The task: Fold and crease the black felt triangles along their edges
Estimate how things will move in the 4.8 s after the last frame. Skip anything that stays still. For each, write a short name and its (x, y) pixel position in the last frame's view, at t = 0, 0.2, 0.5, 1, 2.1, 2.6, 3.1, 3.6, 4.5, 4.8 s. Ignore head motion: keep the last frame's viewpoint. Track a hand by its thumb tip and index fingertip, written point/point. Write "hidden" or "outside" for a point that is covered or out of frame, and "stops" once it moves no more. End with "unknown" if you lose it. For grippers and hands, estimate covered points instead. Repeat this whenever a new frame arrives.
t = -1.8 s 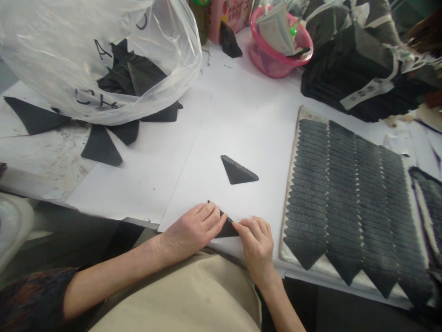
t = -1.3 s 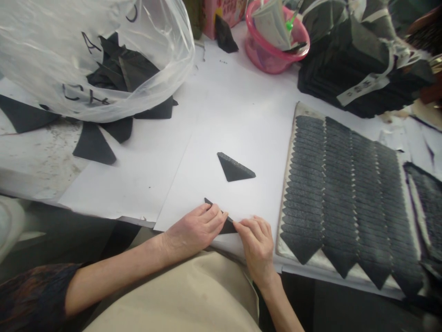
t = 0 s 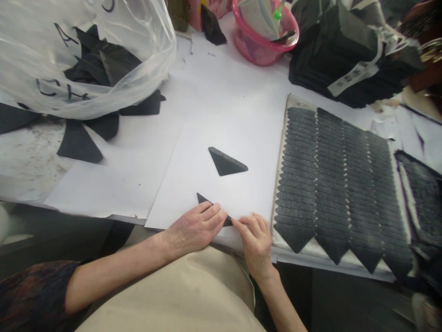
left hand: (219, 224)/(228, 217) (222, 225)/(230, 218) (222, 227)/(233, 219) (222, 227)/(233, 219) (224, 228)/(236, 220) (224, 228)/(236, 220) (225, 230)/(236, 220) (215, 229)/(224, 222) (210, 228)/(218, 225) (209, 226)/(220, 220)
right hand: (241, 226)/(232, 221) (241, 227)/(233, 221) (243, 228)/(235, 224) (243, 226)/(238, 225) (245, 228)/(238, 225) (244, 229)/(237, 224) (252, 234)/(242, 227) (249, 235)/(238, 224) (225, 218)/(228, 223) (225, 221)/(223, 227)

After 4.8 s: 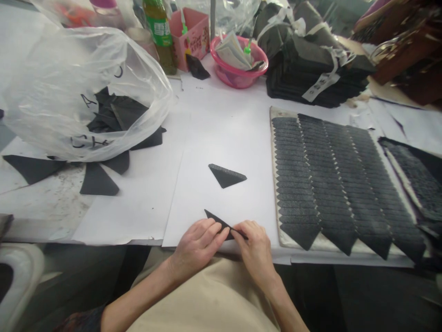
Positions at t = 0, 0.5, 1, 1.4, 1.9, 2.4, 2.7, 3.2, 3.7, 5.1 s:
black felt triangle: (224, 227) (225, 245) (226, 244) (226, 233) (229, 230) (227, 228) (230, 226) (230, 226) (230, 225) (230, 222)
left hand: (220, 237)/(229, 229) (225, 241)/(220, 245) (223, 241)/(220, 245) (217, 235)/(214, 238) (216, 245)/(224, 245) (214, 239)/(215, 233) (211, 239)/(214, 237) (209, 239)/(215, 240) (211, 237)/(213, 235) (210, 237)/(214, 236)
right hand: (234, 230)/(234, 235) (238, 241)/(235, 245) (250, 235)/(246, 239) (254, 228)/(251, 230) (256, 223)/(248, 218) (256, 221)/(250, 215) (255, 223)/(251, 214) (254, 224)/(250, 215) (251, 223)/(251, 213) (251, 220)/(251, 212)

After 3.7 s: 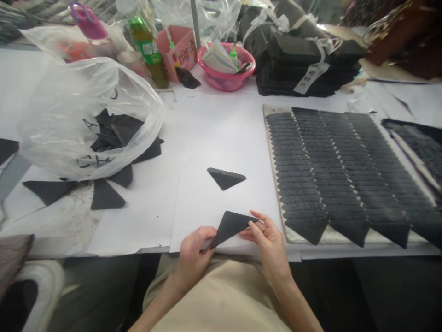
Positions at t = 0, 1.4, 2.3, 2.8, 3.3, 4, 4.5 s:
black felt triangle: (231, 226) (231, 224) (196, 199) (174, 184) hidden hidden hidden
black felt triangle: (225, 178) (225, 178) (225, 178) (225, 178) (225, 178) (225, 178) (222, 205)

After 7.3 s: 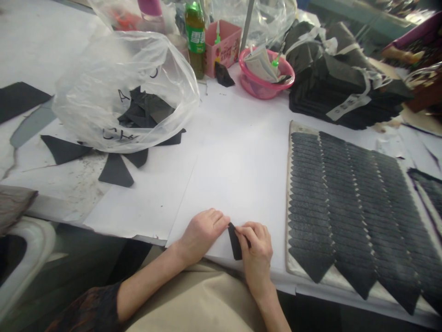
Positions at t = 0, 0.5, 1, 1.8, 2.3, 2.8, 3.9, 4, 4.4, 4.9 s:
black felt triangle: (236, 240) (234, 240) (233, 239) (231, 238) (231, 237) (229, 234) (235, 240) (235, 240) (238, 241) (242, 242)
left hand: (226, 226)/(227, 225) (224, 230)/(230, 225) (223, 232)/(230, 224) (222, 235)/(230, 225) (221, 232)/(228, 223) (219, 230)/(225, 224) (223, 235)/(234, 227) (223, 237)/(235, 227) (230, 242)/(239, 234) (233, 244)/(241, 234)
right hand: (242, 230)/(237, 232) (241, 236)/(234, 231) (240, 236)/(232, 228) (238, 235)/(232, 228) (236, 232)/(231, 226) (234, 231)/(229, 225) (247, 242)/(241, 237) (248, 244)/(241, 236) (249, 246)/(242, 238) (256, 252)/(248, 245)

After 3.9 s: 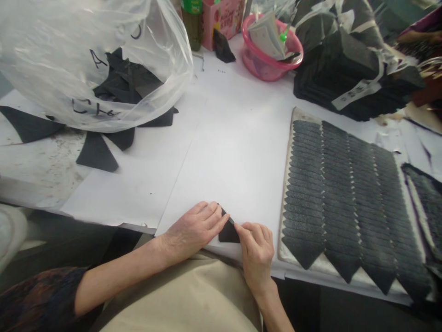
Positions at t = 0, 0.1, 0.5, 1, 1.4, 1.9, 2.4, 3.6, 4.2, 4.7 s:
left hand: (217, 225)/(228, 216) (217, 226)/(229, 216) (224, 231)/(234, 224) (227, 233)/(236, 223) (231, 239)/(242, 229) (233, 242)/(245, 234) (235, 245)/(248, 236) (238, 248)/(252, 242) stops
right hand: (241, 231)/(236, 227) (243, 233)/(235, 226) (244, 235)/(236, 227) (250, 242)/(242, 234) (253, 246)/(246, 239) (255, 249)/(248, 242) (257, 251)/(250, 242) (258, 253)/(253, 245) stops

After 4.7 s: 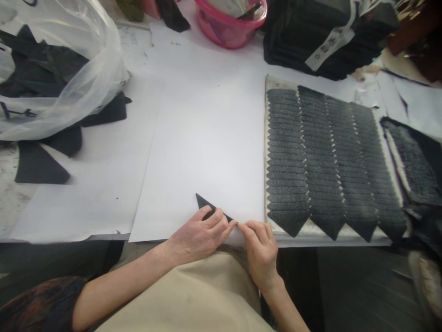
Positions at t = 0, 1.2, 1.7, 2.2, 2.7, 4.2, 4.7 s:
black felt triangle: (211, 209) (221, 245) (223, 247) (224, 214) (226, 215) (214, 206) (217, 207)
left hand: (221, 232)/(236, 223) (226, 236)/(225, 241) (222, 239)/(217, 245) (208, 225)/(219, 222) (218, 234)/(230, 233) (210, 208)/(208, 209) unknown
right hand: (246, 233)/(238, 226) (237, 236)/(237, 234) (241, 235)/(242, 241) (245, 220)/(237, 222) (241, 212)/(234, 222) (232, 202)/(221, 210) (231, 205)/(222, 215)

